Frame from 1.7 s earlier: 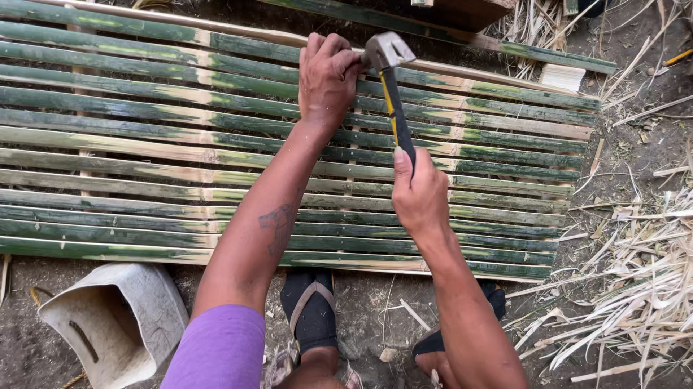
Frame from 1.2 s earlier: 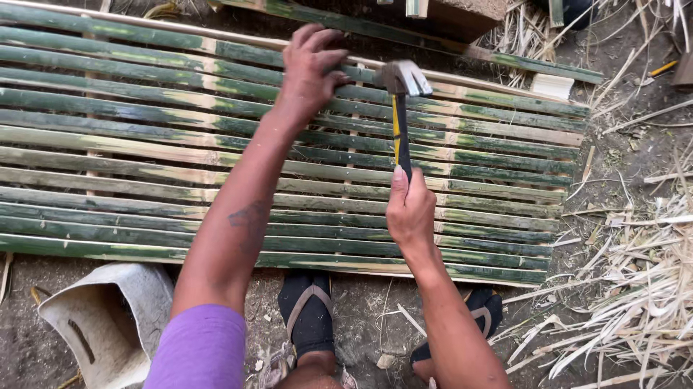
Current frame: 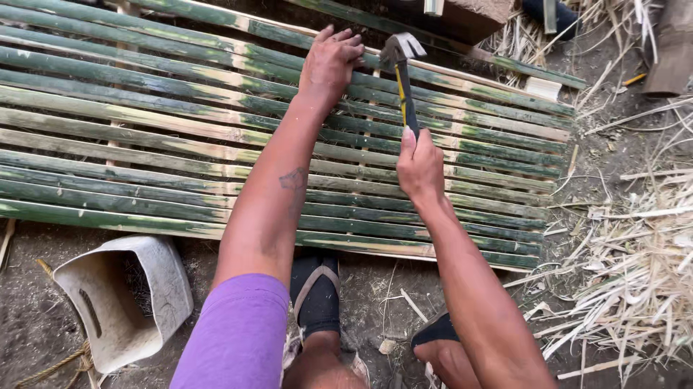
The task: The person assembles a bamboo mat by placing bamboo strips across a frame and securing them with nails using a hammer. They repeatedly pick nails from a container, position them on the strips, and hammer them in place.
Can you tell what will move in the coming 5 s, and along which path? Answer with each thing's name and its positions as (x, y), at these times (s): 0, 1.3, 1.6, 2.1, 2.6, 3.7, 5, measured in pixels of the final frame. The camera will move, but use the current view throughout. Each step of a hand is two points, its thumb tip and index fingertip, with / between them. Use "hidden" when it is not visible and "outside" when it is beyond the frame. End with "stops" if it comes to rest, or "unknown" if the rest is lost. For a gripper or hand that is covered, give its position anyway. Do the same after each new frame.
claw hammer with black and yellow handle: (406, 97) (255, 241) (385, 146) (426, 122) (417, 134) (426, 117) (109, 365)
small metal nail: hidden (150, 244) (317, 114) (376, 81) (371, 87) hidden hidden
left hand: (360, 56)/(367, 45) (155, 244)/(146, 252) (309, 118)/(312, 111) (376, 85)/(373, 79) (356, 86)/(360, 73) (355, 77)/(354, 64) (88, 361)/(60, 350)
right hand: (409, 132)/(410, 143) (281, 264)/(295, 268) (393, 183)/(393, 195) (423, 170)/(414, 184) (417, 168)/(415, 180) (408, 154)/(406, 160) (287, 235)/(301, 217)

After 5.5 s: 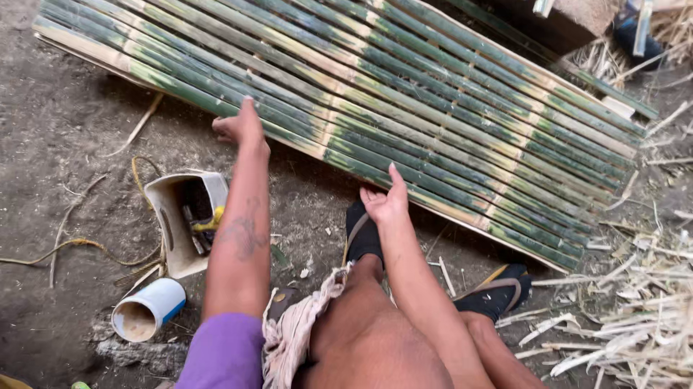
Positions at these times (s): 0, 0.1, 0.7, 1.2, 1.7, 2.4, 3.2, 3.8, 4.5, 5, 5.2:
claw hammer with black and yellow handle: (208, 224) (208, 224) (208, 224) (208, 224) (208, 224) (208, 224) (208, 224) (208, 224) (208, 224) (223, 211) (224, 183)
slatted green bamboo mat: (363, 97) (366, 81) (399, 92) (445, 111) (499, 140) (569, 159) (556, 165) (550, 153) (530, 124) stops
white plastic nail container: (186, 219) (186, 219) (186, 219) (186, 219) (186, 219) (186, 219) (186, 219) (186, 219) (186, 219) (225, 209) (217, 177)
left hand: (248, 95)/(218, 117) (235, 87)/(230, 110) (278, 95)/(264, 113) (339, 134)/(332, 144) (323, 130)/(319, 138) (354, 94)/(326, 80) (330, 104)/(313, 110) (319, 91)/(301, 97) (196, 183)/(203, 176) (238, 181)/(233, 175) (226, 141)/(230, 140)
right hand: (390, 162)/(372, 175) (398, 166)/(385, 172) (463, 190)/(451, 191) (511, 219)/(495, 209) (558, 243)/(550, 233) (460, 180)/(492, 166) (453, 180)/(468, 177) (448, 170)/(461, 167) (257, 210)/(247, 197) (250, 201)/(251, 196) (255, 177)/(258, 173)

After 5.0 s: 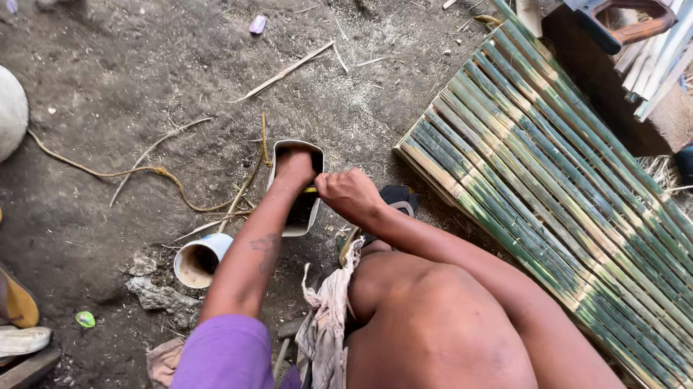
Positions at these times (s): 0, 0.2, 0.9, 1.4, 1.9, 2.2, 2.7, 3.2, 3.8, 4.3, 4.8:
claw hammer with black and yellow handle: (312, 189) (325, 164) (382, 154) (545, 184) (510, 296) (519, 297) (528, 297) (513, 300) (530, 322) (511, 283) (536, 349)
white plastic nail container: (296, 188) (304, 157) (323, 121) stops
left hand: (312, 167)/(307, 160) (319, 127)/(321, 127) (322, 87)/(324, 78) (403, 98)/(402, 97) (490, 239)/(495, 235) (488, 244)/(494, 241) (487, 243)/(492, 242) (477, 244)/(488, 230) (473, 245)/(500, 195) stops
right hand: (334, 189)/(335, 184) (348, 168)/(352, 166) (404, 175)/(409, 166) (550, 226)/(558, 213) (502, 316)/(493, 321) (508, 319)/(494, 325) (514, 320)/(505, 322) (501, 317)/(496, 323) (516, 325)/(509, 317) (495, 308)/(492, 309) (515, 320)/(510, 306)

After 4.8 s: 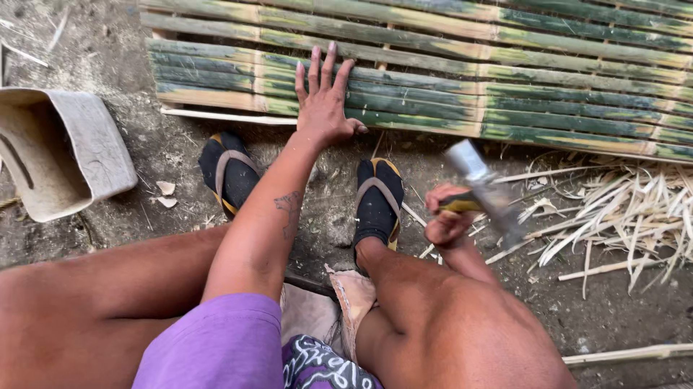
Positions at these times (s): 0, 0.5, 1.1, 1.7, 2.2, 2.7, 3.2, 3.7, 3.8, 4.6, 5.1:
claw hammer with black and yellow handle: (460, 203) (411, 143) (203, 100) (181, 148) (213, 122) (173, 144) (251, 120) (232, 115) (216, 111) (296, 118) (240, 119)
small metal nail: hidden hidden hidden hidden hidden (92, 149) (178, 92) (201, 82) (200, 81) hidden hidden
left hand: (364, 131)/(349, 57) (362, 130)/(351, 59) (44, 117)/(36, 104) (112, 144)/(114, 142) (135, 144)/(125, 140) (87, 145)/(86, 138) (175, 91)/(173, 84) (201, 87)/(199, 77) (200, 88)/(197, 77) (257, 123)/(248, 84) (250, 118)/(250, 92)
right hand: (436, 183)/(429, 170) (420, 169)/(424, 178) (246, 113)/(290, 99) (206, 169)/(229, 183) (229, 153)/(247, 173) (194, 167)/(217, 180) (259, 142)/(281, 154) (238, 142)/(257, 154) (236, 141)/(253, 151) (303, 139)/(319, 160) (241, 148)/(258, 159)

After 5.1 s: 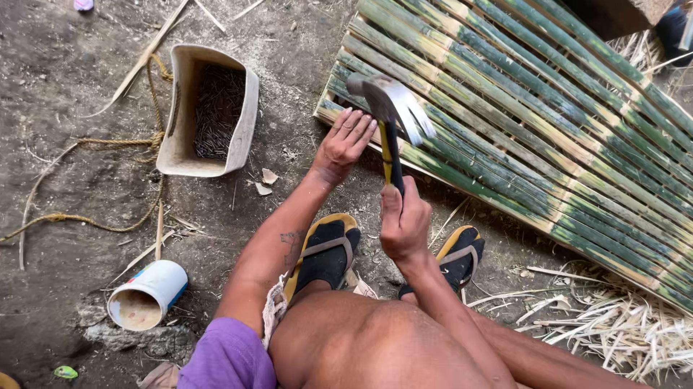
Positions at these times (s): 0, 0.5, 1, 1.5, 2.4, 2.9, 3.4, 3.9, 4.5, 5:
claw hammer with black and yellow handle: (390, 151) (356, 139) (356, 135) (299, 141) (485, 220) (495, 233) (484, 225) (521, 266) (503, 236) (488, 206)
left hand: (359, 142)/(372, 121) (362, 141)/(374, 120) (321, 134)/(329, 120) (238, 108)/(239, 105) (459, 166)/(461, 162) (458, 173)/(463, 171) (456, 171)/(462, 170) (448, 170)/(455, 160) (449, 170)/(452, 161) (446, 163)/(452, 152)
right hand: (384, 177)/(383, 189) (362, 168)/(369, 172) (355, 163)/(358, 175) (316, 163)/(332, 172) (484, 242)/(480, 249) (494, 254)/(483, 258) (485, 250)/(481, 255) (512, 267)/(498, 258) (494, 255)/(486, 248) (493, 231)/(487, 242)

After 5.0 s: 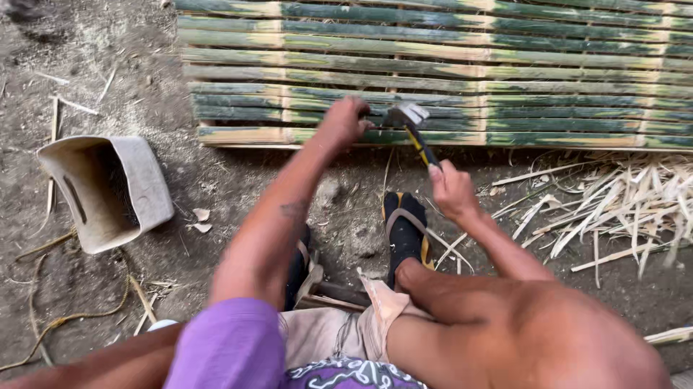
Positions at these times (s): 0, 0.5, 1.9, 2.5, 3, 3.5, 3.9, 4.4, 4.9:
claw hammer with black and yellow handle: (421, 146) (422, 158) (265, 141) (428, 174) (434, 185) (426, 165) (430, 166) (453, 162) (421, 187)
left hand: (366, 124)/(367, 111) (293, 115)/(295, 116) (122, 173)/(121, 170) (378, 143)/(379, 137) (383, 149)/(386, 143) (385, 146)/(384, 141) (383, 149)/(377, 139) (368, 151)/(371, 134) (368, 149)/(373, 133)
right hand: (435, 166)/(439, 179) (433, 181)/(435, 185) (300, 152)/(332, 147) (437, 195)/(444, 203) (437, 205)/(435, 211) (439, 192)/(440, 200) (439, 191)/(440, 203) (445, 192)/(440, 200) (428, 201)/(433, 207)

